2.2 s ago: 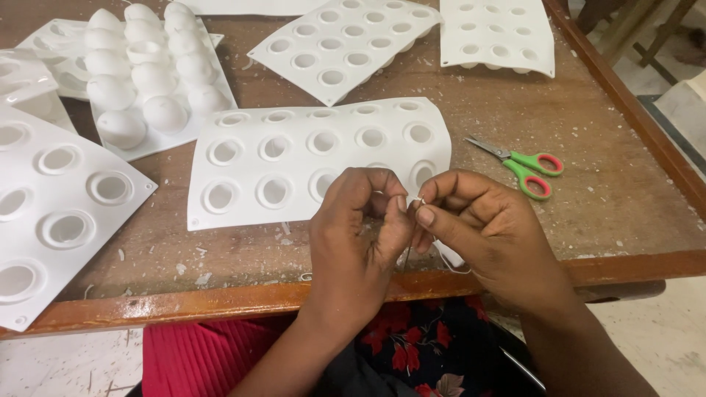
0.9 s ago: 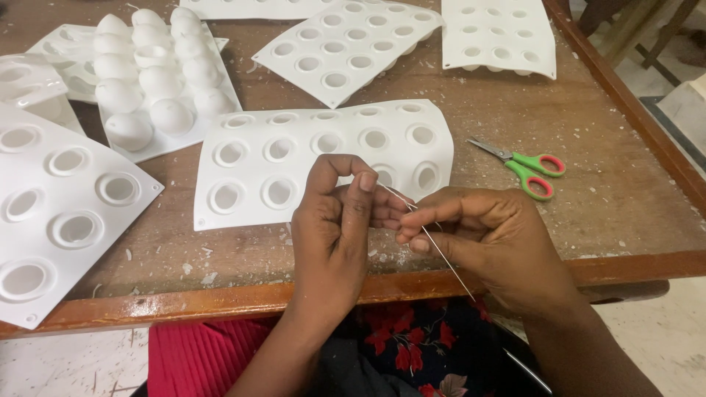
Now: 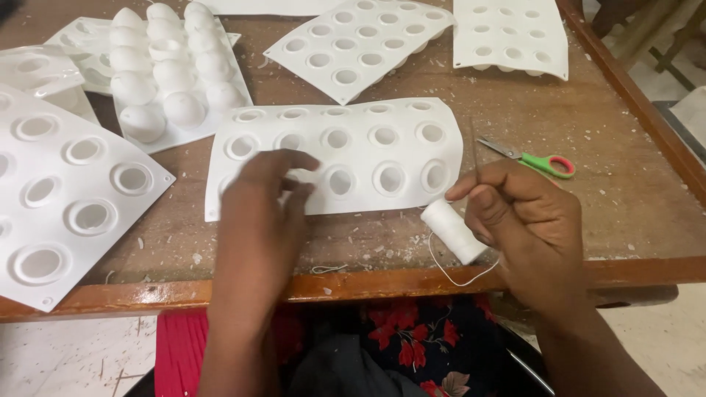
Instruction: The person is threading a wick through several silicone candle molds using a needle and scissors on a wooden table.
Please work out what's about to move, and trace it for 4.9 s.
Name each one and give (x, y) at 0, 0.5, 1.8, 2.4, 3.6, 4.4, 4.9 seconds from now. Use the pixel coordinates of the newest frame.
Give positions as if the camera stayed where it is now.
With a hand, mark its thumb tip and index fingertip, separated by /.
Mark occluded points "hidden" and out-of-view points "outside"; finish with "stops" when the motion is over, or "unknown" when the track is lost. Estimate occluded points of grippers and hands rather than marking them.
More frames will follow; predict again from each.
white silicone candle mold: (334, 157) (333, 155) (330, 153) (325, 143) (344, 144) (348, 146) (339, 147)
long metal needle: (475, 154) (409, 171) (432, 157) (345, 207) (351, 203) (352, 197) (352, 197)
left hand: (320, 188)/(320, 166) (338, 211)/(339, 179) (356, 155)/(328, 158) (346, 90)/(341, 90) (307, 190)/(309, 178) (308, 202)/(311, 191) (327, 100)/(327, 112)
right hand: (481, 188)/(458, 198) (428, 207)/(413, 206) (468, 186)/(449, 166) (369, 246)/(359, 216) (369, 249)/(362, 209) (364, 244)/(362, 201) (361, 242)/(364, 202)

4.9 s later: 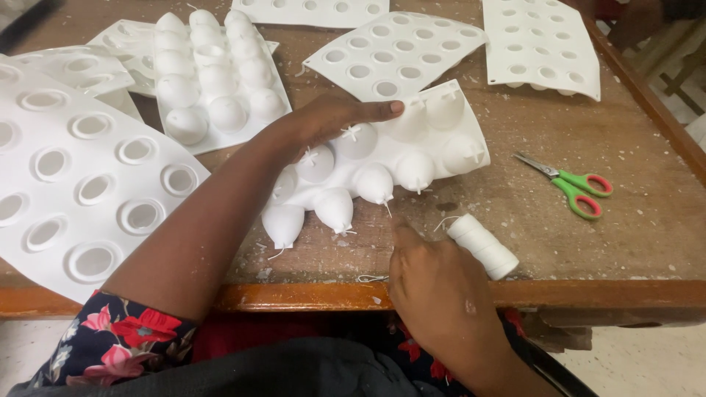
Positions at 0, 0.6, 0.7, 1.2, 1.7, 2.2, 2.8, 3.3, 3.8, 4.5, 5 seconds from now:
white silicone candle mold: (375, 160) (369, 159) (373, 165) (373, 201) (382, 198) (381, 206) (384, 208) (379, 201) (383, 206) (386, 213) (384, 215)
left hand: (366, 114)/(356, 124) (382, 85)/(367, 109) (352, 86)/(360, 124) (360, 172)/(364, 165) (360, 185)/(382, 165) (363, 195)/(385, 171) (366, 198)/(388, 175) (368, 170)/(377, 157) (371, 185)/(388, 163) (381, 168)/(381, 117) (386, 183)/(399, 131)
right hand: (398, 254)/(398, 215) (394, 245)/(395, 216) (398, 251)/(395, 226) (409, 257)/(412, 246) (416, 236)/(410, 236) (406, 233)/(400, 231) (399, 222)/(392, 205) (414, 238)/(404, 228) (416, 236)/(407, 213) (418, 235)/(408, 214) (419, 221)/(416, 218)

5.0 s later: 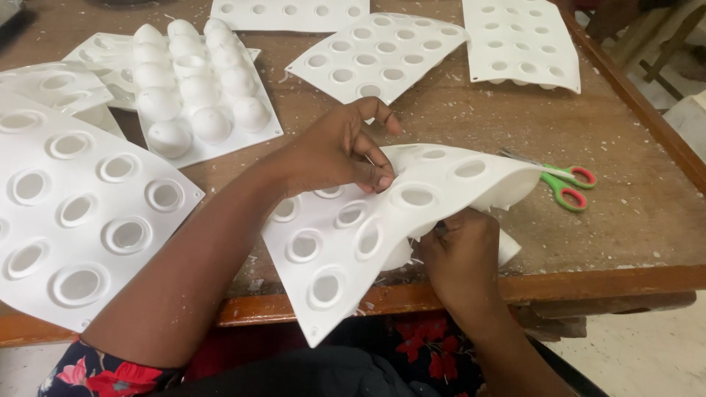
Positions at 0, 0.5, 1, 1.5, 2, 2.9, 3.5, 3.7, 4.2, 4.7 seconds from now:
long metal needle: hidden hidden (370, 153) (363, 143) (354, 121) (352, 135) (368, 171) (369, 173) (366, 177) (357, 183)
left hand: (388, 183)/(397, 133) (392, 172)/(390, 129) (370, 146)/(362, 99) (345, 116)/(335, 71) (338, 91)/(316, 54) (351, 119)/(357, 83) (366, 150)/(385, 112) (366, 151)/(386, 116) (368, 150)/(387, 121) (369, 148)/(386, 126)
right hand: (420, 220)/(417, 217) (408, 236)/(410, 207) (406, 229)/(407, 204) (402, 231)/(403, 212) (403, 234)/(403, 217) (418, 259)/(429, 239) (423, 264)/(440, 236) (430, 265)/(439, 238) (430, 255)/(436, 239) (426, 248)/(426, 238)

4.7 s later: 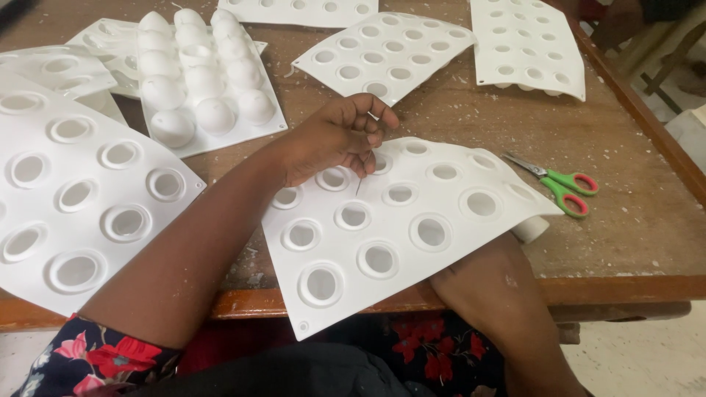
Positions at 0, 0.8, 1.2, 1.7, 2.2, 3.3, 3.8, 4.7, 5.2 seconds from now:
white silicone candle mold: (397, 221) (401, 177) (356, 136) (350, 108) (344, 107) (357, 115) (362, 112) (363, 119) (301, 214)
green and red scissors: (555, 183) (555, 183) (551, 188) (548, 192) (548, 196) (395, 214) (386, 191) (515, 234) (555, 184)
left hand: (374, 147)/(392, 125) (434, 230)/(390, 176) (377, 103)/(360, 48) (325, 69)/(338, 66) (325, 60)/(325, 72) (336, 56)/(349, 66) (343, 57)/(359, 63) (352, 55)/(357, 55) (238, 288)/(244, 257)
right hand: (429, 249)/(429, 239) (480, 212)/(459, 199) (461, 72)/(417, 64) (559, 207)/(564, 204) (552, 221)/(582, 229) (418, 202)/(367, 242) (409, 177)/(363, 220) (517, 266)/(475, 289) (571, 205)/(593, 200)

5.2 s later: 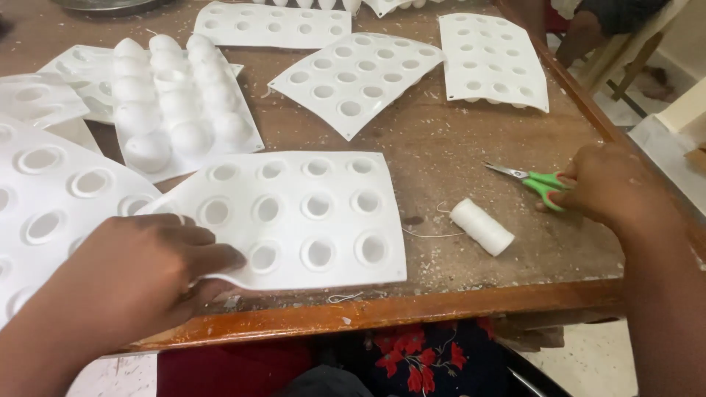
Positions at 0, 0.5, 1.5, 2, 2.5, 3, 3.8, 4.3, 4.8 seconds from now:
white silicone candle mold: (287, 221) (257, 235) (257, 229) (249, 227) (243, 228) stops
long metal needle: hidden hidden hidden hidden hidden (316, 135) (328, 127) (307, 172) (311, 115)
left hand: (224, 295)/(230, 265) (328, 162)/(322, 136) (345, 154)/(334, 144) (339, 138)/(326, 133) (332, 119)/(335, 95) (329, 142)/(334, 141) (324, 128)/(329, 124) (323, 133)/(328, 136) (321, 136)/(335, 123)
right hand: (551, 202)/(571, 196) (418, 190)/(427, 190) (387, 167)/(382, 155) (419, 103)/(408, 85) (388, 156)/(373, 147) (337, 108)/(332, 110) (334, 111)/(333, 107) (347, 117)/(347, 116) (354, 131)/(353, 126)

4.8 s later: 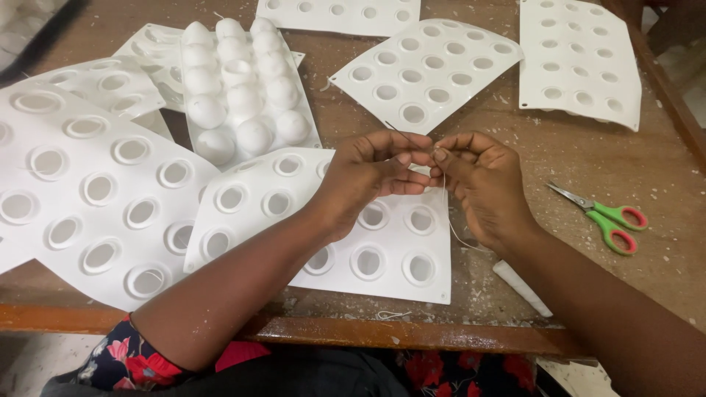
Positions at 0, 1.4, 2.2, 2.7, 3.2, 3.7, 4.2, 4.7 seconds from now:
long metal needle: (406, 138) (402, 177) stops
left hand: (414, 161)/(427, 146) (424, 171)/(435, 167) (423, 176)/(432, 166) (424, 176)/(432, 166) (425, 176)/(432, 170) stops
right hand: (440, 152)/(440, 146) (439, 159)/(440, 154) (439, 160)/(447, 159) stops

